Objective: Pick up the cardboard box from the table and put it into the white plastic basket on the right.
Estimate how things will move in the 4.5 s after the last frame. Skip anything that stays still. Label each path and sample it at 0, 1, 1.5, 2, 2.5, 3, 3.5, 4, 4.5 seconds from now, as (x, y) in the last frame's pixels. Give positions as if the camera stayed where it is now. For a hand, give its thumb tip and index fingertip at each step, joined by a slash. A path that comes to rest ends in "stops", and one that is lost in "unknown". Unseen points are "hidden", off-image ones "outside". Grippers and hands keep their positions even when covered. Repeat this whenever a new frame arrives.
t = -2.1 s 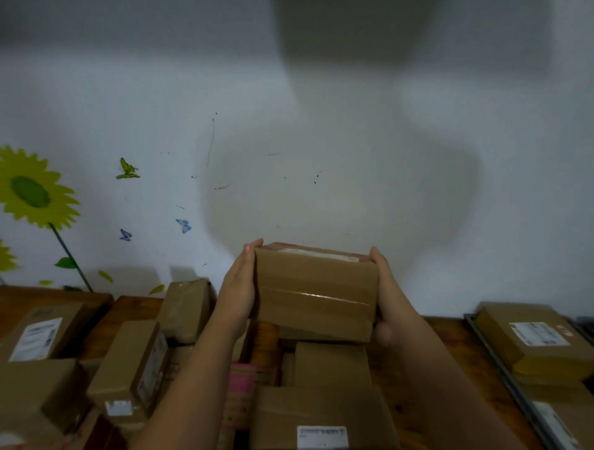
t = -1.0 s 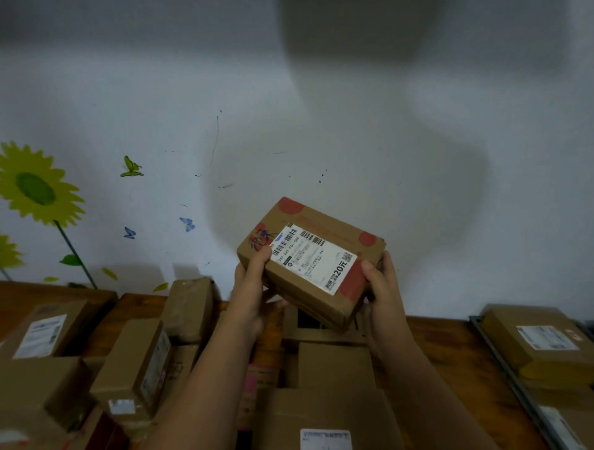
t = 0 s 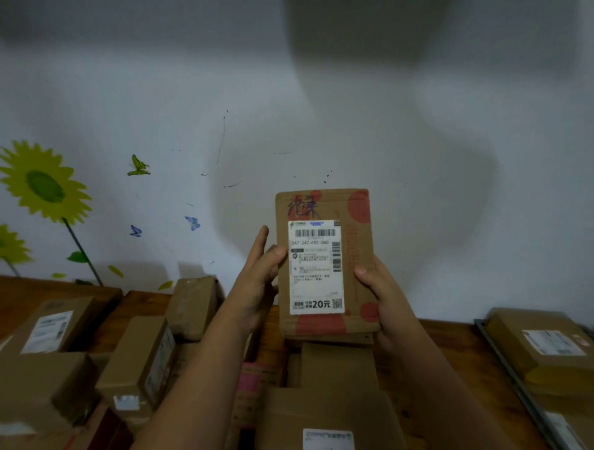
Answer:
cardboard box with red dots: (327, 263) (405, 282) (530, 346) outside hidden hidden hidden outside outside
left hand: (289, 249)/(272, 227) (368, 291)/(363, 267) (477, 339)/(466, 308) outside outside unknown
right hand: (352, 271)/(347, 252) (421, 297)/(411, 278) (554, 367)/(530, 340) outside unknown

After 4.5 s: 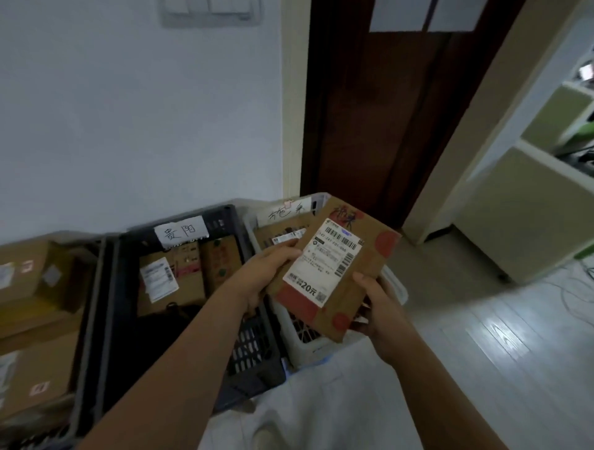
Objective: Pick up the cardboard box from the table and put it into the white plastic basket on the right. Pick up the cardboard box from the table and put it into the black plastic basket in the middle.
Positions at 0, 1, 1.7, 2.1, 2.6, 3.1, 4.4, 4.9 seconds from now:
cardboard box with red dots: (334, 267) (326, 276) (309, 287) (309, 288) (309, 285) (316, 271) hidden hidden
left hand: (300, 252)/(305, 247) (305, 265)/(301, 265) (309, 286)/(301, 291) (310, 293)/(299, 287) (312, 289)/(302, 290) (291, 244)/(284, 242) unknown
right hand: (351, 275)/(356, 266) (319, 282)/(329, 296) (306, 309)/(301, 306) (305, 310)/(299, 306) (310, 296)/(314, 311) (286, 236)/(288, 254) unknown

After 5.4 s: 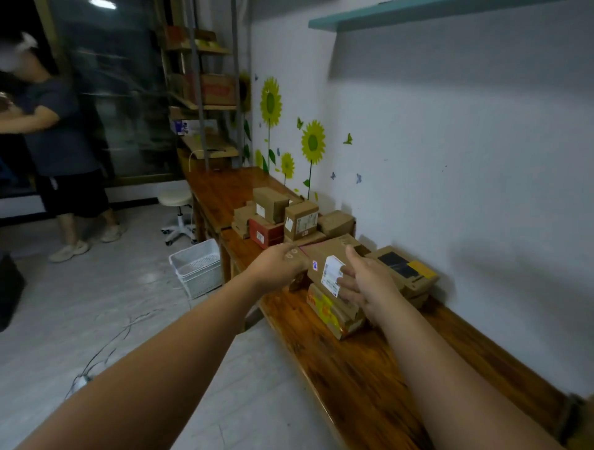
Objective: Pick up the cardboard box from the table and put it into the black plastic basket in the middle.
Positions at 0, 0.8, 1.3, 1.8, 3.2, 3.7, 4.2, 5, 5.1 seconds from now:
taped brown cardboard box with red-edged sticker: (336, 224) (336, 224) (336, 224) (336, 224) (333, 194) (340, 166) (338, 176) (313, 177) (314, 177)
left hand: (304, 257)/(296, 240) (339, 211)/(337, 204) (331, 193)/(329, 189) (329, 196)/(328, 197) (334, 182)/(334, 190) (332, 139)/(342, 158) (332, 153)/(339, 165) (307, 157)/(315, 157) (308, 158)/(315, 155)
right hand: (346, 247)/(346, 259) (374, 208)/(375, 220) (357, 200)/(359, 213) (344, 205)/(338, 213) (339, 190)/(338, 196) (352, 145)/(354, 162) (345, 174)/(349, 172) (327, 161)/(318, 172) (325, 167)/(317, 174)

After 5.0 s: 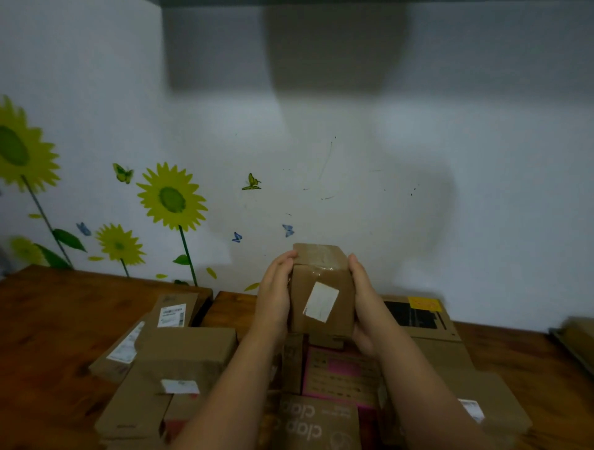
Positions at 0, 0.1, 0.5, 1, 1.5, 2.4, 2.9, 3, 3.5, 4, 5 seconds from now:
taped brown cardboard box with red-edged sticker: (321, 289) (319, 288) (314, 283) (316, 273) (328, 273) (325, 261) (344, 248) (340, 246) (319, 251) (336, 269) (354, 306)
left hand: (288, 259)/(300, 252) (290, 260)/(292, 246) (298, 258)/(305, 267) (325, 272)/(296, 251) (343, 289)/(316, 250) (289, 263)/(287, 257) (299, 247)/(279, 252) (312, 252)/(291, 251) (296, 240)/(296, 229) (313, 250)/(317, 238) (323, 295)/(329, 285)
right hand: (351, 256)/(321, 275) (345, 265)/(320, 278) (341, 279)/(325, 278) (329, 261)/(336, 264) (321, 277)/(344, 263) (379, 238)/(379, 253) (380, 257)/(375, 256) (373, 260)/(375, 256) (384, 259)/(374, 262) (354, 263)/(346, 250) (368, 309)/(365, 298)

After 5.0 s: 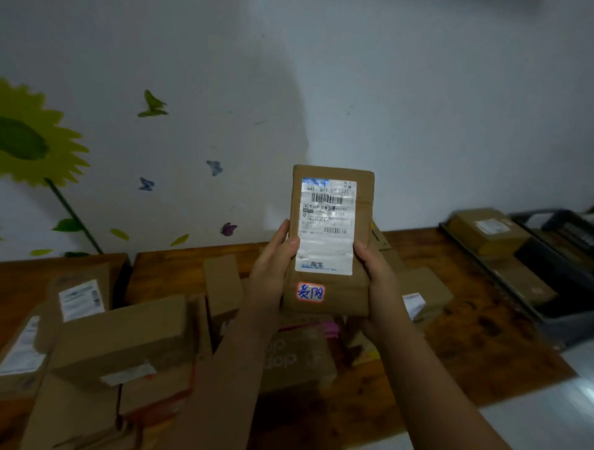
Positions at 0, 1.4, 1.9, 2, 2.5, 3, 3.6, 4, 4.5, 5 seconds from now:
taped brown cardboard box with red-edged sticker: (329, 241) outside outside outside outside outside outside outside outside outside
left hand: (302, 237)/(296, 224) outside outside outside outside outside outside/(590, 251) outside outside/(590, 300) (593, 296)/(578, 298)
right hand: (351, 242)/(337, 231) outside outside outside outside outside outside outside outside outside

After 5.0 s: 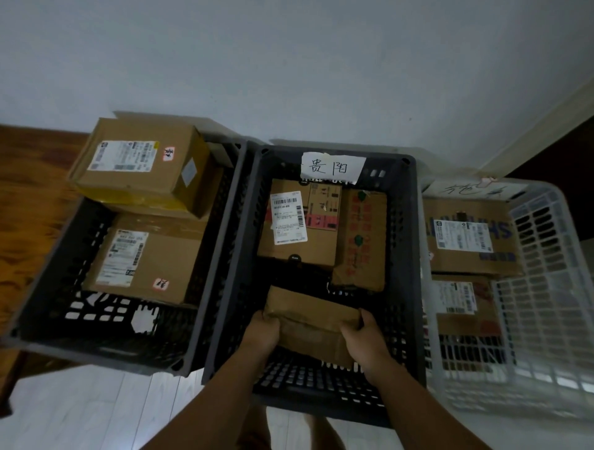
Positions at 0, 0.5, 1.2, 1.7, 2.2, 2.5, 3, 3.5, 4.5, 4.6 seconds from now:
taped brown cardboard box with red-edged sticker: (311, 326) (304, 321) (284, 315) (275, 308) (276, 310) (278, 312) (278, 312) hidden hidden hidden
left hand: (272, 318)/(271, 310) (285, 288)/(275, 276) (283, 315)/(274, 304) (286, 317)/(283, 307) (279, 321)/(280, 309) (277, 295)/(280, 287) (128, 277)/(130, 244) unknown
right hand: (342, 320)/(354, 306) (324, 317)/(341, 335) (290, 330)/(293, 316) (281, 315)/(282, 303) (298, 320)/(294, 307) (310, 295)/(318, 280) (174, 263)/(196, 222) unknown

